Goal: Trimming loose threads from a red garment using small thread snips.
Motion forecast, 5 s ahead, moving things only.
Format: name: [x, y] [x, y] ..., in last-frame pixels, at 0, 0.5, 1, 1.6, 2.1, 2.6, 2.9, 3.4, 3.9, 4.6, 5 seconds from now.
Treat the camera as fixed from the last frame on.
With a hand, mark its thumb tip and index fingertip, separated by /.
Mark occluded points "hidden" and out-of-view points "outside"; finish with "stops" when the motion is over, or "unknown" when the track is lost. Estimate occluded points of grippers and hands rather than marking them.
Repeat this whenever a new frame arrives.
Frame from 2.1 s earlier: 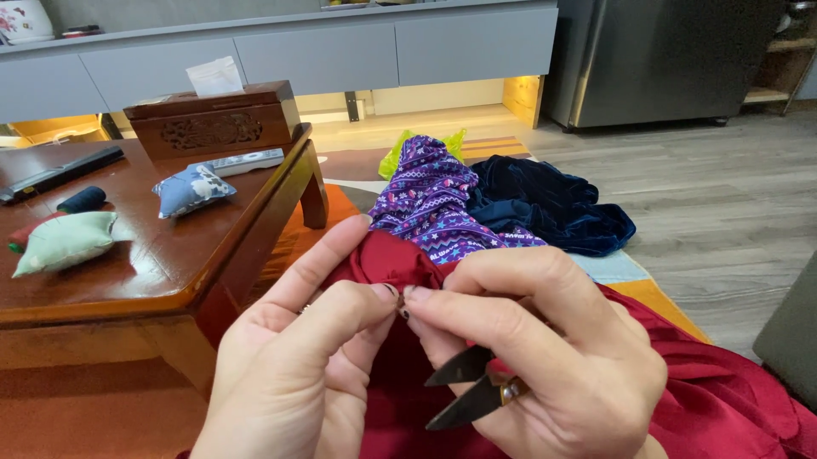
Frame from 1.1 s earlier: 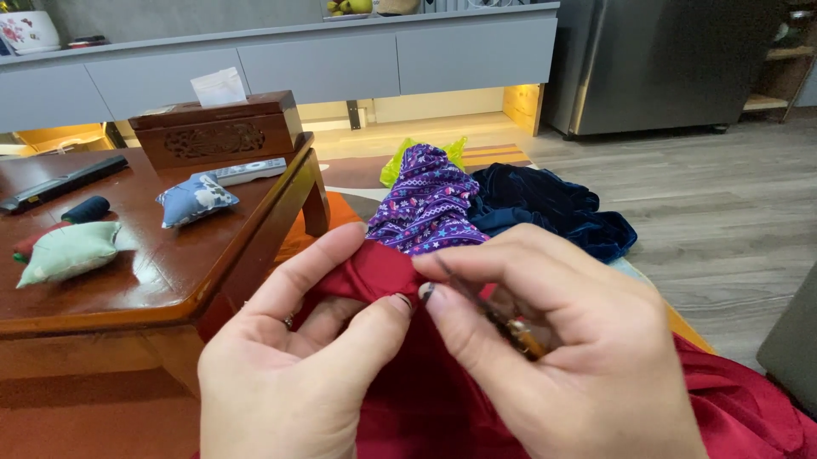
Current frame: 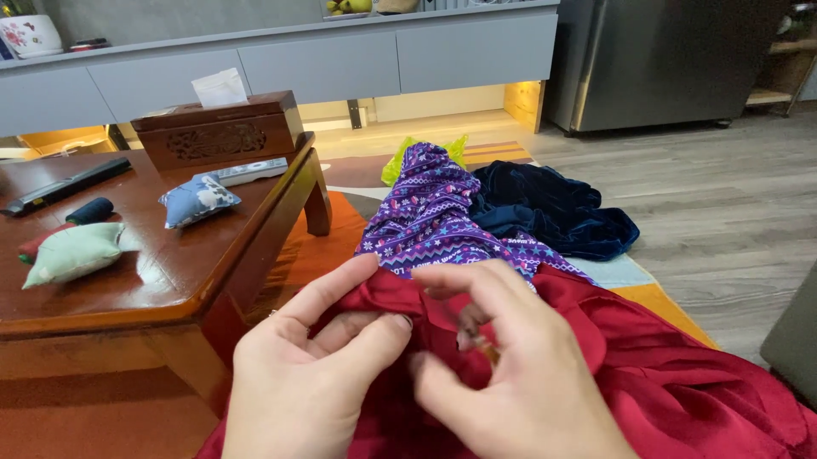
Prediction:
red satin garment: [511, 370] [437, 375] [448, 367] [447, 362] [441, 362] [434, 370] [434, 371] [427, 374] [427, 372] [491, 359] [481, 364]
orange-handled thread snips: [488, 349] [517, 345] [533, 334] [603, 299] [629, 265] [617, 270] [607, 272] [584, 280] [583, 349] [624, 274] [722, 251]
left hand: [389, 322]/[377, 270] [293, 342]/[290, 334] [401, 347]/[408, 335] [311, 334]/[314, 339] [316, 291]/[282, 330] [283, 281]/[263, 326] [301, 292]/[262, 340] [284, 297]/[266, 332] [76, 304]/[63, 339] [456, 294]/[456, 312] [298, 324]/[305, 324]
right hand: [452, 323]/[425, 301] [465, 352]/[458, 352] [477, 333]/[487, 336] [550, 287]/[554, 298] [560, 259]/[563, 265] [548, 265]/[556, 272] [537, 273]/[543, 277] [516, 277]/[534, 286] [536, 368]/[548, 399] [563, 260]/[545, 261] [658, 227]/[643, 229]

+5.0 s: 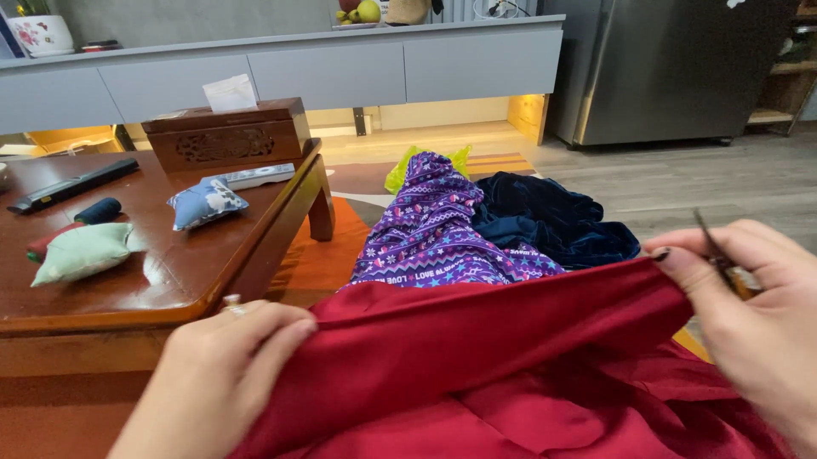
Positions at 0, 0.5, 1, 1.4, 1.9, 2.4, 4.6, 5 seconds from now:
red satin garment: [485, 376] [481, 377] [474, 377] [460, 375] [458, 370] [496, 380] [473, 363] [458, 363]
orange-handled thread snips: [728, 270] [776, 272] [781, 282] [755, 304] [710, 319] [655, 341] hidden hidden
left hand: [304, 331]/[310, 331] [206, 349]/[224, 340] [176, 338]/[196, 332] [170, 361]/[174, 357] [102, 369]/[139, 382] [528, 350]/[541, 351] [367, 434]/[380, 423] [309, 400]/[320, 395]
right hand: [664, 244]/[648, 246] [711, 246]/[703, 245] [721, 257]/[714, 257] [700, 283]/[694, 282] [652, 303]/[644, 295] [588, 372]/[563, 316] unknown

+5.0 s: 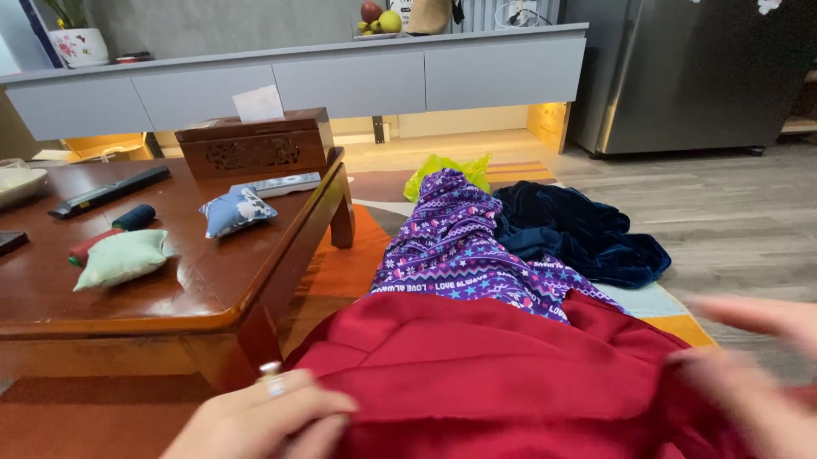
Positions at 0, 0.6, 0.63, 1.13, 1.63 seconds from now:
red satin garment: [492, 382] [448, 389] [447, 389] [457, 385] [448, 398]
orange-handled thread snips: hidden [665, 379] [665, 385] [704, 344] [616, 319]
left hand: [340, 416]/[350, 410] [289, 402]/[306, 387] [289, 404]/[306, 388] [241, 445]/[255, 431] [163, 399]/[178, 374]

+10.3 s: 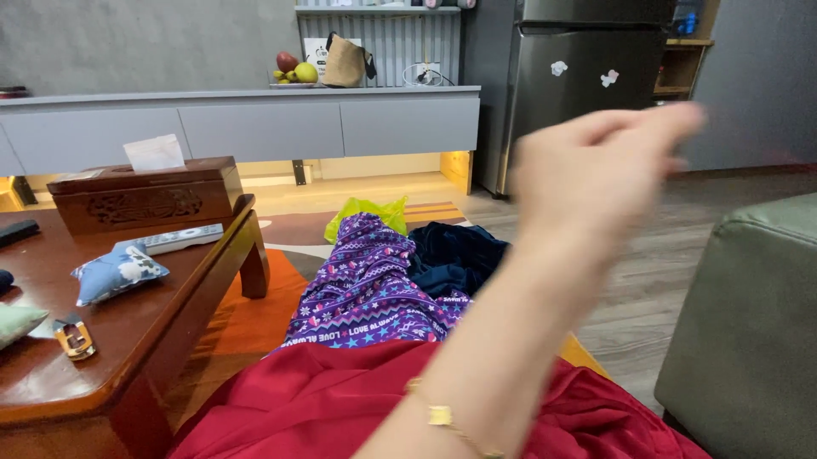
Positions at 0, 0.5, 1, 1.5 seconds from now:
left hand: [689, 116]/[674, 129] [363, 190]/[361, 193] [386, 138]/[403, 162] [330, 213]/[336, 228]

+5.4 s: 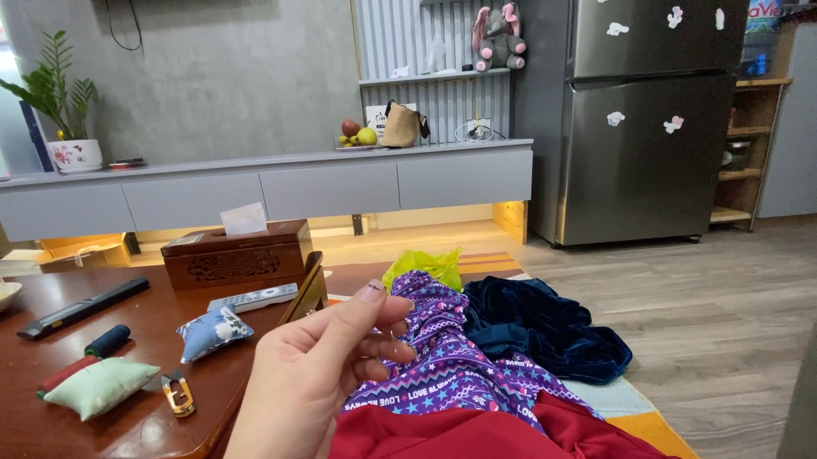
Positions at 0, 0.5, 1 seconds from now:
left hand: [374, 290]/[407, 309] [427, 236]/[462, 240] [461, 280]/[479, 293]

